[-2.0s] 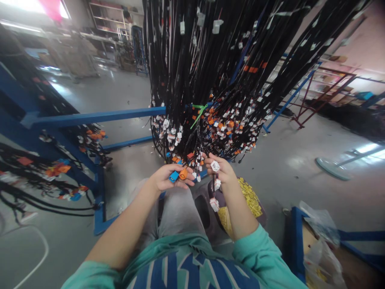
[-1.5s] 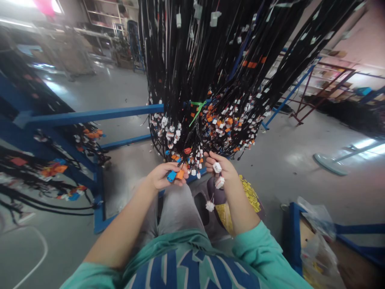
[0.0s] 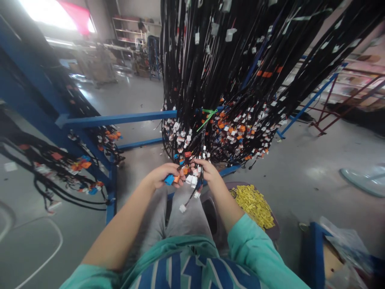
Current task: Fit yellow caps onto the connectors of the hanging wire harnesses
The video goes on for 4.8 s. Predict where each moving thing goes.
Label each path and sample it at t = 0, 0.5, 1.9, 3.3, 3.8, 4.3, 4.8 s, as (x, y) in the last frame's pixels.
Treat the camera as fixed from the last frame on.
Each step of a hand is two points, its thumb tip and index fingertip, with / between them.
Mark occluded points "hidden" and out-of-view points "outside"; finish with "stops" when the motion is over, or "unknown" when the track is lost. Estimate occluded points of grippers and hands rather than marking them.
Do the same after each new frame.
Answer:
wire harness end with blue, orange and white connectors: (183, 177) (191, 184) (208, 173) (210, 172) stops
left hand: (181, 175)/(183, 174) (197, 177)/(196, 179) (212, 165)/(215, 169) (213, 159)/(212, 170) (211, 161)/(212, 169) stops
right hand: (192, 161)/(192, 161) (195, 159)/(196, 160) (244, 217)/(241, 218) (215, 167)/(212, 169) (216, 167)/(213, 170) (215, 167)/(214, 169) (218, 165)/(217, 166)

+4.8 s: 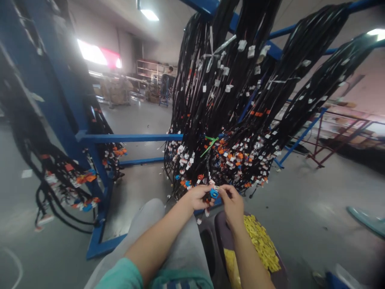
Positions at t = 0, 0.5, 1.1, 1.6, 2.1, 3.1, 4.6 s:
wire harness end with blue, orange and white connectors: (212, 193) (213, 192) (213, 194) (208, 200) (206, 202) (202, 198) hidden
left hand: (214, 185)/(215, 190) (214, 184)/(216, 189) (216, 184)/(214, 190) (213, 190)/(210, 196) (214, 204)/(209, 206) (193, 201)/(194, 200) (169, 208)/(172, 204)
right hand: (220, 188)/(218, 189) (221, 188)/(219, 189) (218, 189)/(219, 186) (212, 194)/(213, 195) (214, 175)/(212, 175) (203, 160)/(205, 158) (204, 158)/(205, 156)

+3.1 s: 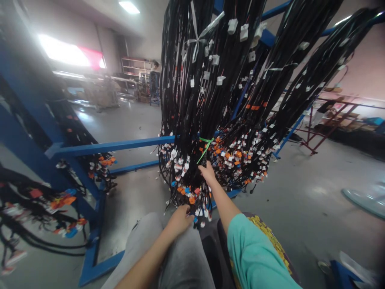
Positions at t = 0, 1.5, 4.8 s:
left hand: (192, 217)/(192, 216) (164, 228)/(168, 222) (163, 240)/(166, 237)
right hand: (200, 166)/(201, 163) (200, 162)/(201, 160) (212, 137)/(211, 140)

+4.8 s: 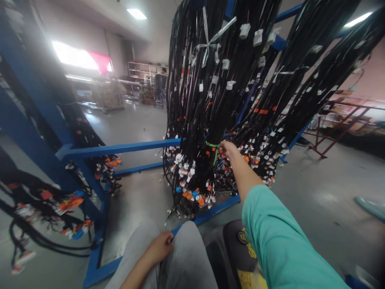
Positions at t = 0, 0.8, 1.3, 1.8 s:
green tie strip: (215, 149) (216, 157) (238, 170) (337, 230)
left hand: (169, 247)/(172, 243) (169, 248)/(172, 246) (167, 254)/(170, 249) (180, 247)/(186, 244)
right hand: (219, 140)/(218, 143) (229, 167)/(232, 167) (245, 181)/(247, 186) (373, 272)/(354, 269)

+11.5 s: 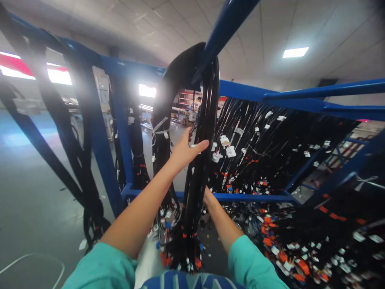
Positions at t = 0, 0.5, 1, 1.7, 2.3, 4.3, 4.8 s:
green tie strip: hidden hidden hidden (206, 185) (199, 171) (203, 219) (204, 214)
black harness bundle with grey ribbon: (192, 140) (185, 164) (182, 173) stops
left hand: (206, 142)/(195, 127) (155, 168)/(155, 167) (174, 191)/(174, 188) (184, 179)/(185, 174) (175, 168)/(180, 166) (160, 225)/(160, 224) (149, 254)/(148, 248)

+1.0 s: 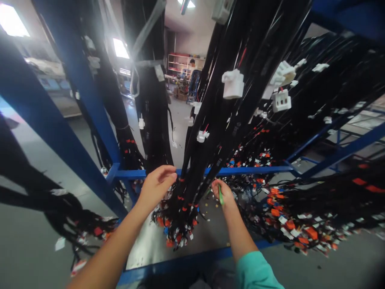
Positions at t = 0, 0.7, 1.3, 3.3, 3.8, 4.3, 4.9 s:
green tie strip: hidden (217, 162) (215, 142) (206, 196) (208, 192) (210, 187) (210, 187)
left hand: (177, 174)/(176, 170) (191, 156)/(189, 149) (180, 137)/(188, 133) (160, 217)/(159, 214) (148, 264)/(146, 251) outside unknown

